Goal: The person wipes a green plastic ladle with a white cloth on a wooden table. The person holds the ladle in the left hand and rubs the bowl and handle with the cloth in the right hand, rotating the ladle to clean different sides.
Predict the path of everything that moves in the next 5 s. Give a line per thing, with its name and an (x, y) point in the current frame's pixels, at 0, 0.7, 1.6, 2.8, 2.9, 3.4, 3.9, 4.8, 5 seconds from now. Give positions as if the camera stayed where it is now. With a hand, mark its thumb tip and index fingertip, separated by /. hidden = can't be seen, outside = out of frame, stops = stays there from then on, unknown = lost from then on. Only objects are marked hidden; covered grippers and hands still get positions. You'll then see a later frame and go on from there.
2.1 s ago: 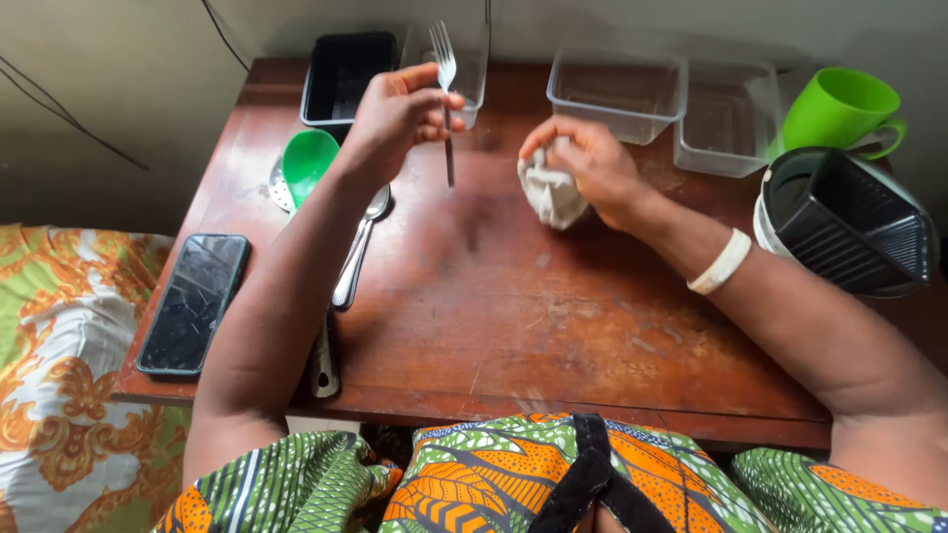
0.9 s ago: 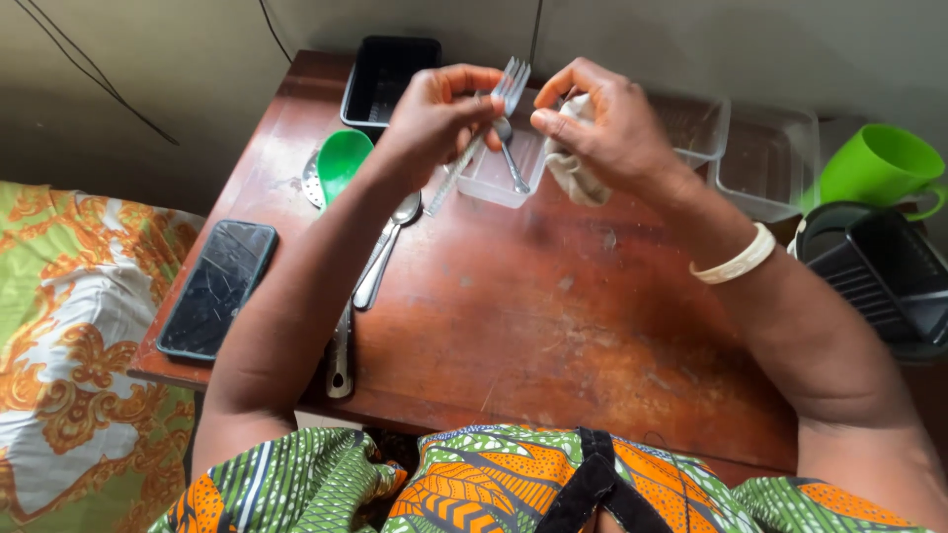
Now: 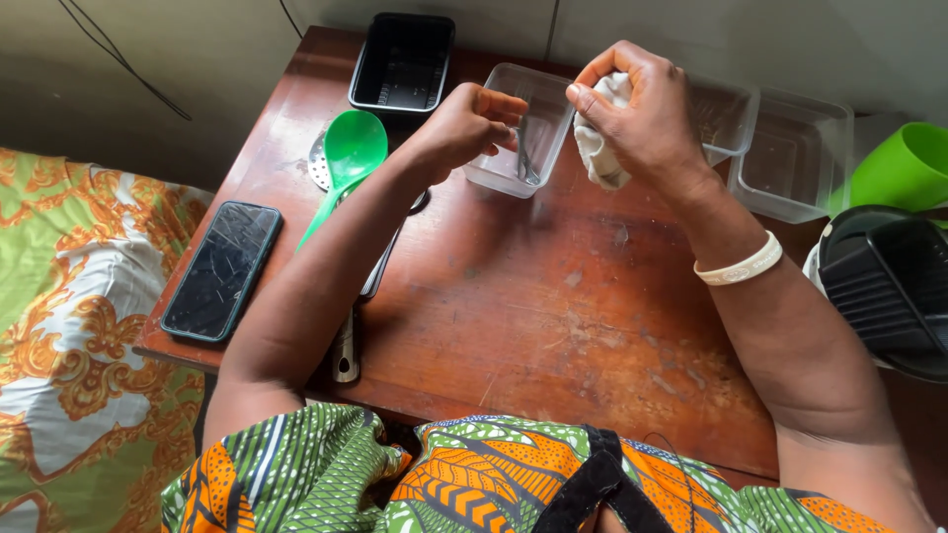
green plastic ladle: (341, 181) (341, 181) (341, 181) (332, 201) (327, 204) (334, 183) (495, 137) (556, 223) (548, 235)
white cloth: (598, 136) (590, 144) (535, 145) (428, 158) (434, 153) (499, 103) (640, 41) (620, 139) (592, 130)
left hand: (509, 138)/(522, 112) (507, 127)/(521, 117) (381, 30)/(400, 65) (331, 189)/(325, 176) (329, 192)/(324, 185) (345, 185)/(326, 190) (510, 118)/(511, 120) (587, 209)/(596, 199) (588, 214)/(595, 207)
right hand: (574, 95)/(586, 95) (562, 107)/(575, 109) (504, 117)/(513, 116) (434, 137)/(410, 114) (440, 131)/(417, 106) (513, 78)/(495, 49) outside (618, 135)/(608, 110) (575, 170)/(574, 145)

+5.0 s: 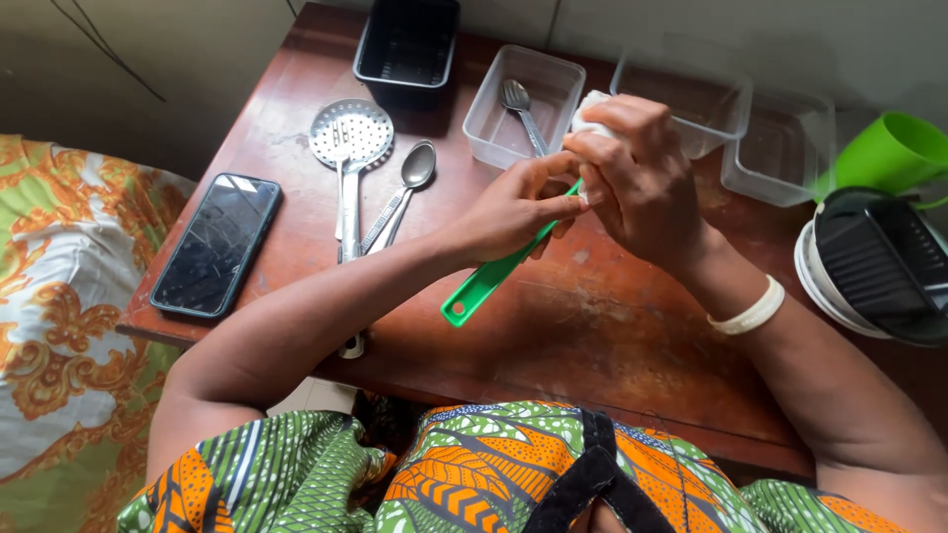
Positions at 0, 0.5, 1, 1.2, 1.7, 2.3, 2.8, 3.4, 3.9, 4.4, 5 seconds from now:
green plastic ladle: (545, 227) (568, 230) (569, 227) (594, 203) (620, 200) (603, 196) (563, 179) (565, 187) (534, 202) (560, 205) (545, 219)
white cloth: (591, 118) (623, 158) (640, 145) (666, 93) (656, 66) (670, 80) (635, 109) (644, 119) (585, 124) (641, 136) (638, 127)
left hand: (584, 205)/(591, 198) (589, 230)/(601, 213) (596, 219)/(614, 195) (632, 147)/(643, 164) (659, 127)/(658, 143) (662, 136)/(657, 138) (629, 129)/(624, 137) (624, 142)/(622, 149) (550, 79)/(607, 127) (586, 109)/(589, 174) (601, 195)/(615, 159)
right hand: (573, 160)/(573, 134) (623, 131)/(614, 127) (639, 113)/(629, 115) (680, 69)/(667, 65) (646, 99)/(647, 86) (679, 93)/(661, 75) (639, 117)/(630, 81) (640, 133)/(633, 96) (573, 169)/(562, 139) (623, 140)/(639, 100) (613, 144)/(620, 127)

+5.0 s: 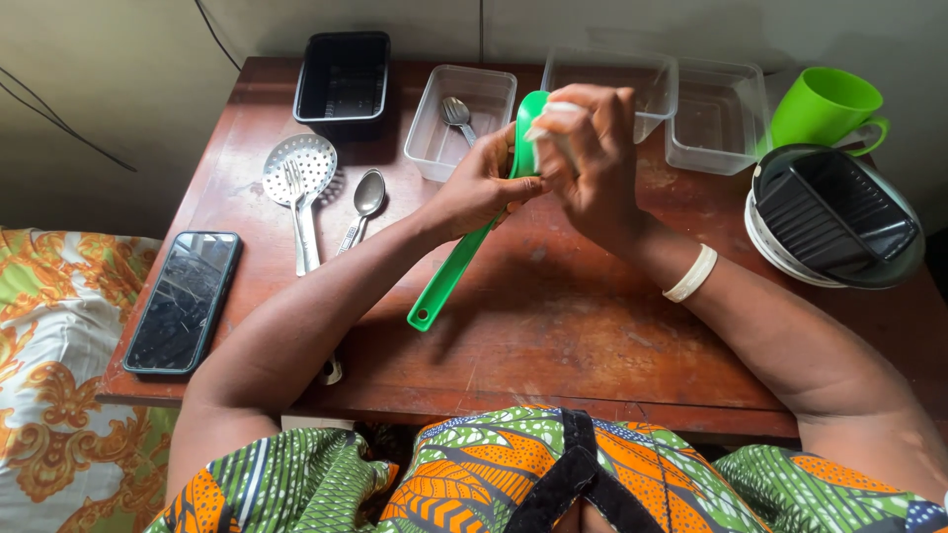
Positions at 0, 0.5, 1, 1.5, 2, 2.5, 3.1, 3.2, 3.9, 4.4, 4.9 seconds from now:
green plastic ladle: (486, 219) (489, 222) (500, 219) (503, 221) (488, 215) (469, 223) (482, 211) (479, 214) (508, 166) (543, 171) (479, 137)
white cloth: (555, 118) (564, 133) (567, 126) (573, 124) (559, 127) (536, 143) (564, 121) (556, 123) (503, 209) (524, 185) (505, 228)
left hand: (542, 188)/(549, 151) (551, 168)/(555, 161) (517, 139)/(543, 186) (503, 126)/(555, 193) (479, 104)/(552, 173) (503, 111)/(525, 170) (517, 117)/(535, 140) (516, 121)/(534, 141) (455, 81)/(475, 89) (510, 110)/(529, 124) (451, 75)/(498, 92)
right hand: (536, 138)/(539, 121) (547, 129)/(546, 118) (554, 120)/(553, 118) (554, 119)/(555, 120) (549, 134)/(553, 99) (520, 172)/(520, 152) (559, 118)/(552, 99) (554, 127)/(544, 103) (503, 187)/(497, 189) (536, 134)/(510, 161) (506, 196)/(496, 214)

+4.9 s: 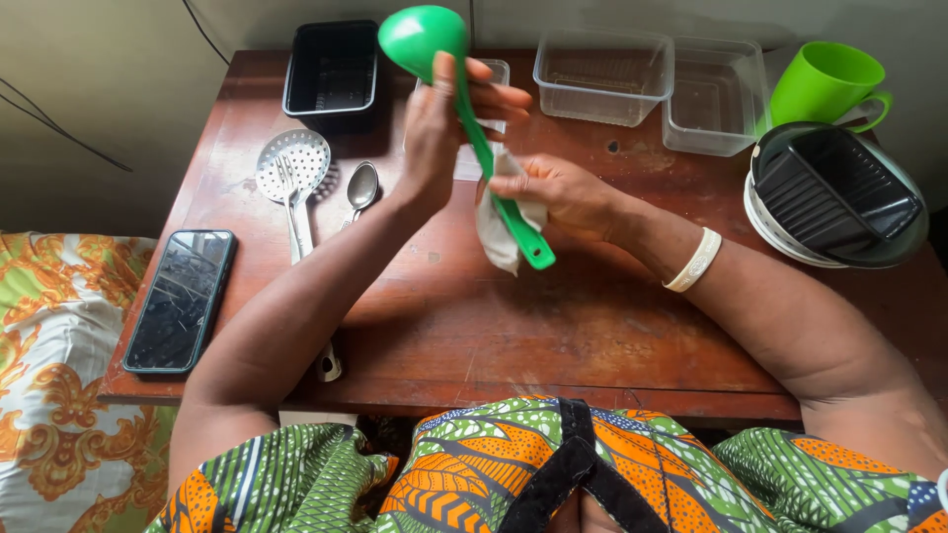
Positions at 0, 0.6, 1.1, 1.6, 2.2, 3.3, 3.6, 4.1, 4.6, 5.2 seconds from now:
green plastic ladle: (470, 126) (460, 125) (464, 131) (503, 164) (514, 169) (495, 145) (489, 137) (478, 129) stops
white cloth: (499, 219) (506, 244) (515, 269) (490, 295) (502, 265) (486, 282) (487, 290) (498, 290) (513, 187) (448, 246)
left hand: (438, 63)/(488, 79) (451, 71)/(463, 95) (450, 74)/(471, 98) (512, 110)/(539, 134) (554, 136)/(537, 170) (526, 115)/(503, 103) (517, 111)/(493, 91) (491, 93)/(495, 95) (467, 81)/(506, 77) (463, 79)/(522, 85)
right hand: (499, 186)/(490, 204) (495, 216)/(490, 227) (498, 246)/(488, 257) (465, 273)/(460, 278) (479, 236)/(465, 227) (461, 276)/(455, 264) (463, 293)/(454, 286) (491, 301)/(478, 284) (508, 181)/(497, 171) (461, 274)/(441, 258)

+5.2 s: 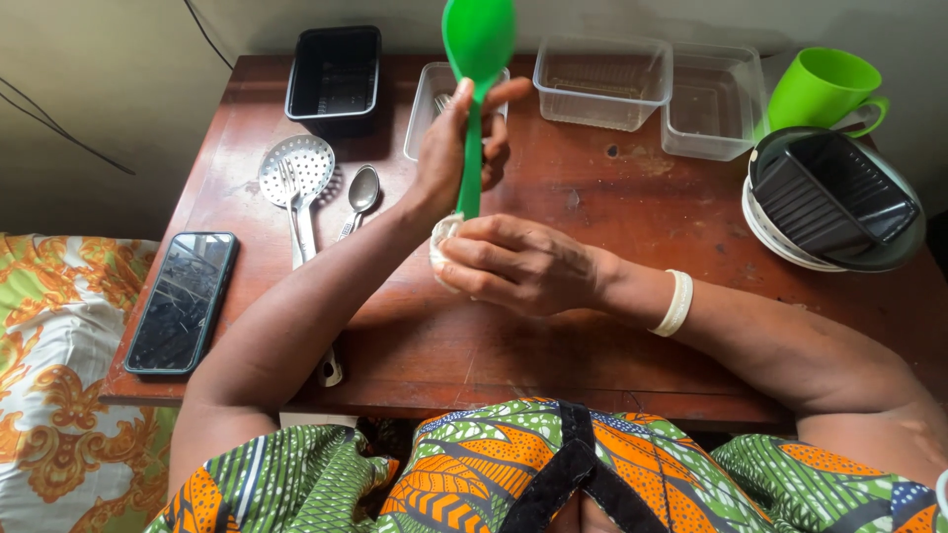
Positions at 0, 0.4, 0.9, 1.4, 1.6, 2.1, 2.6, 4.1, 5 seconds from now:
green plastic ladle: (474, 130) (507, 146) (521, 158) (518, 154) (527, 179) (529, 179) (533, 194) (533, 206) (527, 202)
white cloth: (449, 249) (488, 197) (491, 196) (504, 173) (545, 152) (570, 158) (580, 150) (583, 136) (556, 167)
left hand: (464, 83)/(522, 89) (506, 99)/(566, 114) (520, 123)/(554, 102) (496, 102)/(552, 114) (526, 124)/(538, 175) (538, 201)/(568, 141) (542, 215)/(578, 179) (540, 229)/(583, 185) (543, 218)/(562, 185)
right hand: (462, 277)/(441, 261) (476, 206)/(480, 183) (480, 205)/(491, 181) (496, 192)/(497, 175) (542, 153)/(543, 140) (566, 138)/(571, 127) (573, 128)/(575, 127) (603, 124)/(593, 112) (579, 163)/(556, 148)

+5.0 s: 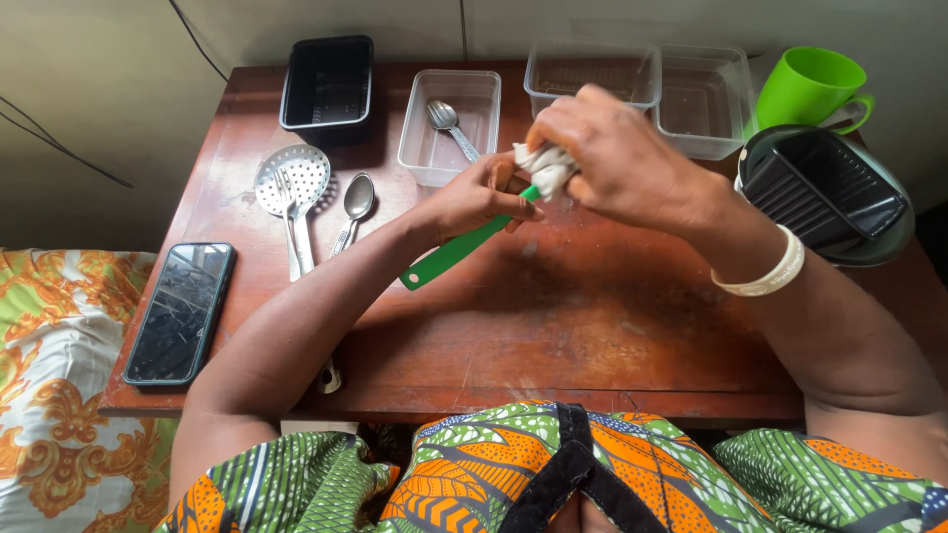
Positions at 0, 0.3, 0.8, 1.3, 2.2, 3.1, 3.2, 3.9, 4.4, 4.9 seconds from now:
green plastic ladle: (518, 203) (523, 193) (518, 185) (514, 180) (517, 182) (500, 174) (498, 168) (492, 180) (501, 177) (497, 172)
white cloth: (545, 167) (579, 122) (558, 142) (568, 124) (577, 110) (562, 128) (535, 144) (506, 169) (526, 131) (533, 124)
left hand: (534, 219)/(552, 185) (532, 214)/(567, 160) (532, 191)/(560, 157) (527, 183)/(554, 157) (528, 185)/(553, 167) (521, 151)/(542, 140) (509, 135)/(535, 143) (502, 145)/(513, 170) (512, 146)/(532, 169) (511, 138)/(515, 166)
right hand: (567, 163)/(544, 149) (598, 117)/(586, 95) (579, 138)/(575, 119) (590, 110)/(579, 107) (596, 92)/(576, 84) (591, 119)/(561, 94) (561, 138)/(532, 115) (504, 166)/(500, 134) (519, 122)/(511, 97) (522, 121)/(526, 113)

